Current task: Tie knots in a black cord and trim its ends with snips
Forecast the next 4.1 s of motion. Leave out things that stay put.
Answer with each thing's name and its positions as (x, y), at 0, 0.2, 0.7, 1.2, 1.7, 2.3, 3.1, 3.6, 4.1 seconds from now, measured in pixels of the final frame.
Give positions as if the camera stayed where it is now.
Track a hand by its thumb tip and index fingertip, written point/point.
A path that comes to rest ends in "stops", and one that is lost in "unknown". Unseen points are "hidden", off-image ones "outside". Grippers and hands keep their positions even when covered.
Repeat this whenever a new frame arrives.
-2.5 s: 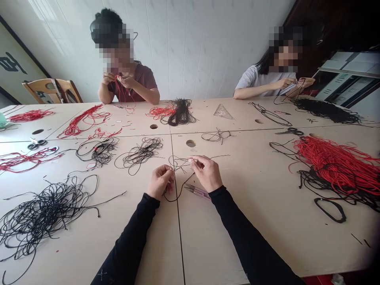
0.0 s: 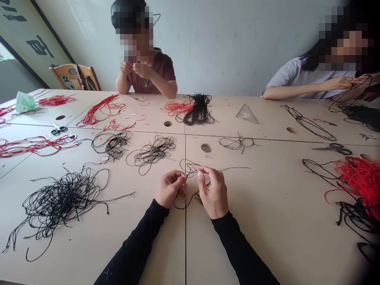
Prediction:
black knotted cord: (188, 176) (189, 176) (188, 177) (188, 179) (192, 182) (190, 195) (193, 189) (194, 188) (190, 187)
small pale bead pendant: (199, 173) (194, 175) (193, 177) (191, 178) (198, 187) hidden hidden hidden hidden
left hand: (190, 175)/(186, 179) (190, 175)/(186, 178) (192, 176)/(188, 181) (192, 177)/(188, 181) (189, 183)/(185, 187) (181, 202)/(179, 205) (182, 198)/(181, 199) (182, 196)/(182, 197) unknown
right hand: (201, 174)/(198, 170) (194, 175)/(194, 178) (194, 176)/(192, 176) (191, 178)/(191, 179) (198, 189)/(197, 182) (228, 284)/(217, 266) (228, 281)/(216, 275) outside/(213, 280) (226, 277)/(215, 269)

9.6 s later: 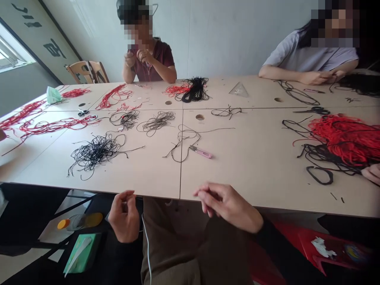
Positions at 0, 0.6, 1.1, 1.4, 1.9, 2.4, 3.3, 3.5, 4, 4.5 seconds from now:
black knotted cord: (185, 140) (185, 139) (191, 134) stops
pink thread snips: (202, 152) (205, 147) (216, 144) (224, 141) stops
left hand: (130, 195)/(131, 191) (176, 144)/(177, 145) (188, 125)/(184, 129) (192, 127)/(189, 130) (195, 127)/(193, 130) (197, 128)/(194, 131) (194, 127)/(192, 130) (195, 127)/(194, 131) (196, 127)/(194, 131) (193, 125)/(192, 131)
right hand: (199, 194)/(195, 199) (205, 148)/(204, 148) (209, 136)/(208, 134) (195, 126)/(192, 128) (198, 125)/(194, 130) (198, 128)/(198, 128) (199, 126)/(202, 124) (199, 126)/(201, 125) (198, 125)/(195, 132) (201, 124)/(196, 131)

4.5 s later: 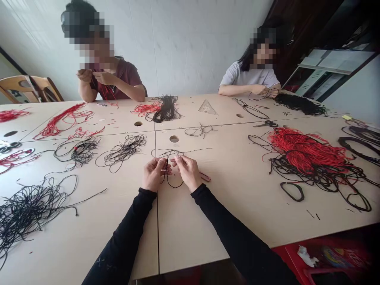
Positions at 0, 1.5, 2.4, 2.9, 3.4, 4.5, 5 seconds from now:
left hand: (166, 157)/(166, 162) (174, 163)/(172, 166) (171, 161)/(170, 165) stops
right hand: (176, 155)/(171, 162) (173, 161)/(174, 160) stops

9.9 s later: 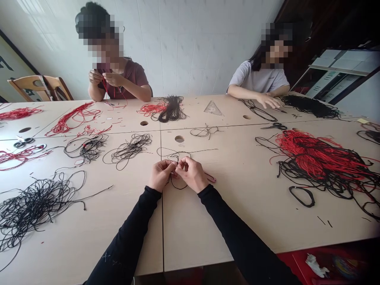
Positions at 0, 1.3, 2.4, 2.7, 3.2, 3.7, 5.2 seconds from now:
right hand: (178, 167)/(180, 169) (178, 160)/(179, 164) (178, 159)/(178, 164) (179, 157)/(179, 165) (179, 159)/(178, 164) stops

